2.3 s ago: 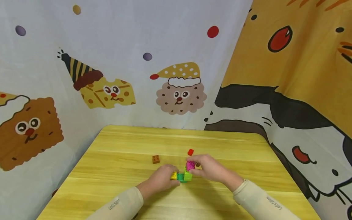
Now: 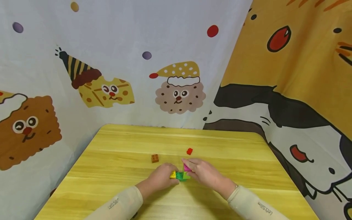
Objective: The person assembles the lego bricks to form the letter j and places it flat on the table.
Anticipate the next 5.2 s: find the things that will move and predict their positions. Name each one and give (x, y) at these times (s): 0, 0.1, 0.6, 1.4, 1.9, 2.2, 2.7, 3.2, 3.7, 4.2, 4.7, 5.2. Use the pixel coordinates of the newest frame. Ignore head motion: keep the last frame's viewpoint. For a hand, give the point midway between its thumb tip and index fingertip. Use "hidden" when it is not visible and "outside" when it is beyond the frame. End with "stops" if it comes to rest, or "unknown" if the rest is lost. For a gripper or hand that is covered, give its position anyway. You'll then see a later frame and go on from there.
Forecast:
brown lego brick: (155, 158) (155, 158) (155, 158) (155, 158) (155, 158) (155, 158) (156, 156) (186, 162) stops
left hand: (180, 179) (179, 179) (179, 179) (180, 179) (171, 176) (160, 159) (162, 160) (191, 164) stops
right hand: (186, 167) (186, 167) (185, 168) (185, 167) (188, 165) (186, 174) stops

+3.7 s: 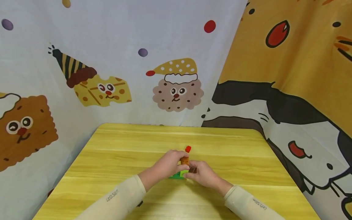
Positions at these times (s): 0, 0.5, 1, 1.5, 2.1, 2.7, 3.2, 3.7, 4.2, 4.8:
left hand: (190, 163) (190, 165) (190, 165) (190, 165) (189, 165) (187, 165) (175, 170) (173, 176) (173, 180) (175, 183)
right hand: (184, 174) (184, 174) (184, 174) (184, 174) (183, 175) (183, 174) (184, 163) (184, 163) (185, 160) (186, 160)

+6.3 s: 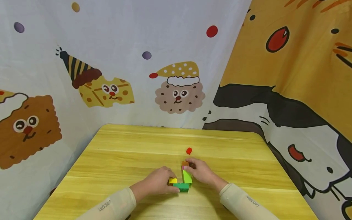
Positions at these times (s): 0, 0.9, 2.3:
small red lego brick: (189, 150) (189, 150) (184, 156)
right hand: (185, 165) (198, 153) (189, 158)

